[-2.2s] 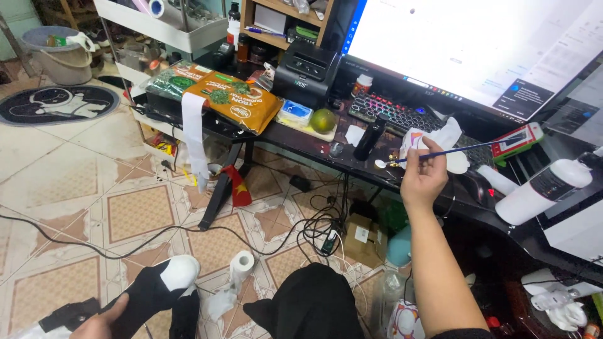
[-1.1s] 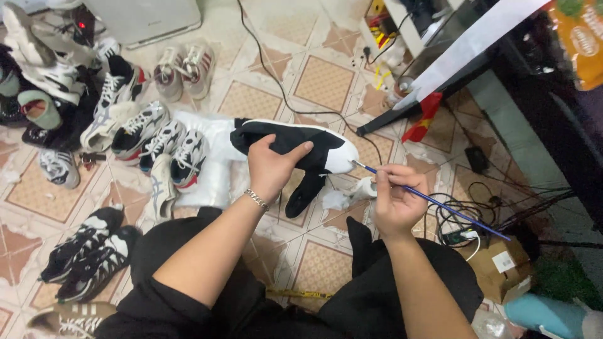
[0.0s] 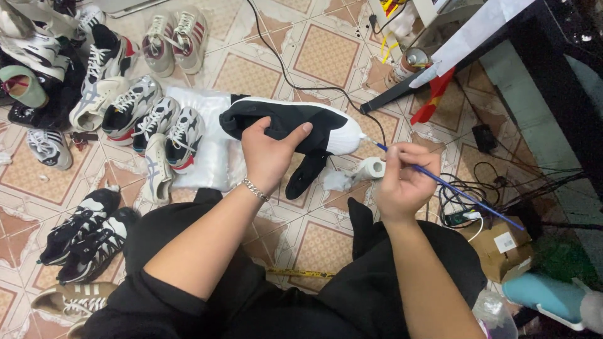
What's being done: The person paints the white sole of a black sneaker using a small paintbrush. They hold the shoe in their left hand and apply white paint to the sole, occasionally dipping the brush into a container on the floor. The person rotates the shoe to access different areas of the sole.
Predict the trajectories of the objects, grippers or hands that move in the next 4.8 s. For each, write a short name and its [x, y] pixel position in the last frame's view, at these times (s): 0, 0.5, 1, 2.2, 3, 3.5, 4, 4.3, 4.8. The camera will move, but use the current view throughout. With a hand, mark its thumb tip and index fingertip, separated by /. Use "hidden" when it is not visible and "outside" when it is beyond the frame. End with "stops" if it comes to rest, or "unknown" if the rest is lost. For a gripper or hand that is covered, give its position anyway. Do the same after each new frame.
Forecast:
blue paintbrush: [441, 182] [452, 178] [451, 179] [445, 185] [431, 188] [424, 191] [442, 190] [438, 190] [446, 181]
left hand: [318, 125]/[281, 117] [307, 124]/[282, 119] [302, 125]/[283, 124] [298, 123]/[283, 128] [313, 128]/[272, 127] [307, 128]/[269, 124] [301, 123]/[279, 122] [303, 125]/[270, 122] [304, 130]/[287, 136]
right hand: [393, 147]/[401, 162] [402, 147]/[413, 161] [401, 148]/[411, 162] [395, 150]/[405, 164] [386, 151]/[389, 165] [374, 155]/[383, 170] [388, 153]/[394, 169] [388, 152]/[394, 169] [391, 147]/[402, 162]

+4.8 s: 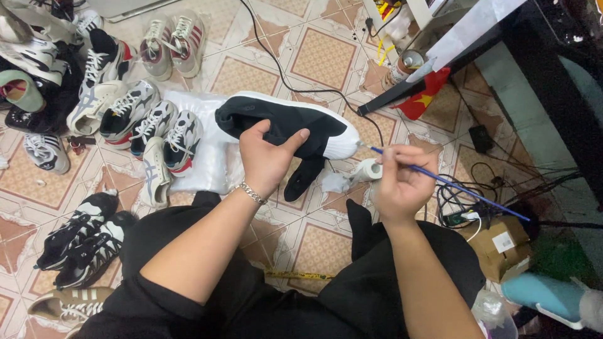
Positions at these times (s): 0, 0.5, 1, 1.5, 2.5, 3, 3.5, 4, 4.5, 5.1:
blue paintbrush: [443, 181] [455, 164] [454, 167] [454, 170] [454, 169] [457, 170] [456, 170] [434, 176] [426, 184] [440, 178]
right hand: [387, 149]/[399, 163] [404, 143]/[417, 150] [398, 145]/[411, 154] [399, 145]/[413, 157] [399, 144]/[413, 157] [405, 146]/[417, 159] [403, 144]/[414, 159] [378, 152]/[390, 163] [371, 155]/[382, 168] [385, 149]/[395, 164]

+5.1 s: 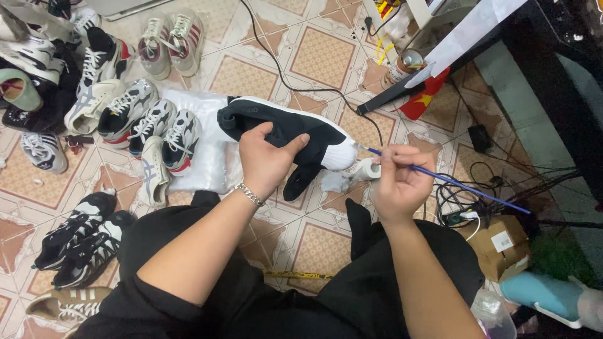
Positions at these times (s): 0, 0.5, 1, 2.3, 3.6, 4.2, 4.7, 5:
black sneaker with white toe cap: [287, 130] [287, 131] [286, 134] [283, 132] [294, 125] [288, 124] [293, 138] [301, 149]
blue paintbrush: [440, 177] [434, 182] [432, 182] [448, 178] [448, 217] [451, 214] [452, 205] [371, 199]
left hand: [304, 137]/[285, 134] [305, 138]/[282, 131] [305, 136]/[281, 130] [297, 126]/[283, 126] [294, 136]/[281, 116] [288, 138]/[276, 122] [291, 158]/[280, 148] [303, 175]/[285, 169]
right hand: [384, 148]/[395, 163] [378, 154]/[388, 169] [376, 153]/[388, 169] [393, 150]/[402, 165] [390, 178]/[403, 194] [388, 176]/[400, 197] [400, 165]/[410, 174] [343, 166]/[346, 161]

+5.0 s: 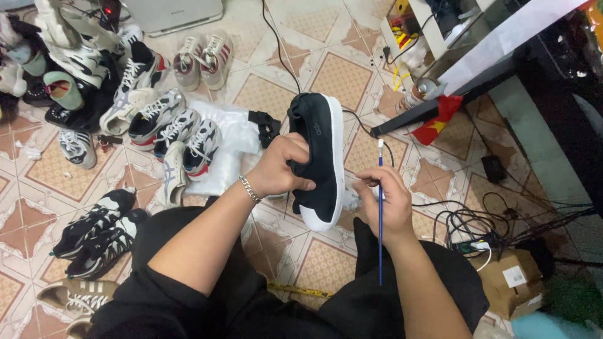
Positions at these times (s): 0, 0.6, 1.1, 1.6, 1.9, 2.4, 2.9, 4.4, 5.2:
black sneaker with white toe cap: [317, 160] [321, 167] [317, 165] [315, 179] [312, 180] [310, 185] stops
blue paintbrush: [381, 212] [366, 211] [404, 202] [446, 188] [427, 181] [418, 179] [416, 180] [417, 185] [419, 187]
left hand: [316, 184]/[300, 178] [320, 192]/[302, 184] [319, 185]/[299, 178] [321, 179]/[310, 177] [318, 180]/[316, 174] [313, 185]/[322, 181] [313, 186]/[324, 182] stops
right hand: [356, 178]/[359, 174] [344, 185]/[346, 187] [391, 169]/[387, 171] [425, 172]/[405, 170] [389, 177]/[401, 174] [372, 182]/[384, 182] [367, 183]/[380, 185] [361, 184]/[377, 188] [362, 181]/[376, 188]

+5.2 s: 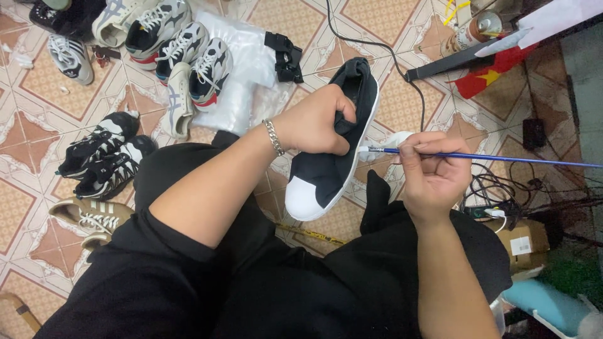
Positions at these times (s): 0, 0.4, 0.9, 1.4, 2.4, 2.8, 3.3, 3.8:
black sneaker with white toe cap: [334, 139] [335, 139] [341, 130] [327, 113] [333, 147] [333, 145] [365, 74] [356, 71]
blue paintbrush: [481, 157] [489, 162] [535, 167] [534, 170] [502, 187] [512, 171] outside [601, 223]
left hand: [340, 140]/[354, 138] [341, 142]/[346, 132] [343, 131]/[318, 110] [327, 110]/[313, 98] [329, 148]/[322, 132] [330, 142]/[329, 125] [360, 62]/[338, 66] [344, 77]/[343, 73]
right hand: [405, 140]/[422, 151] [426, 135]/[443, 149] [493, 129]/[503, 139] [500, 133]/[506, 133] [440, 141]/[449, 158] [452, 136]/[464, 147] [573, 187]/[576, 180] [578, 199]/outside

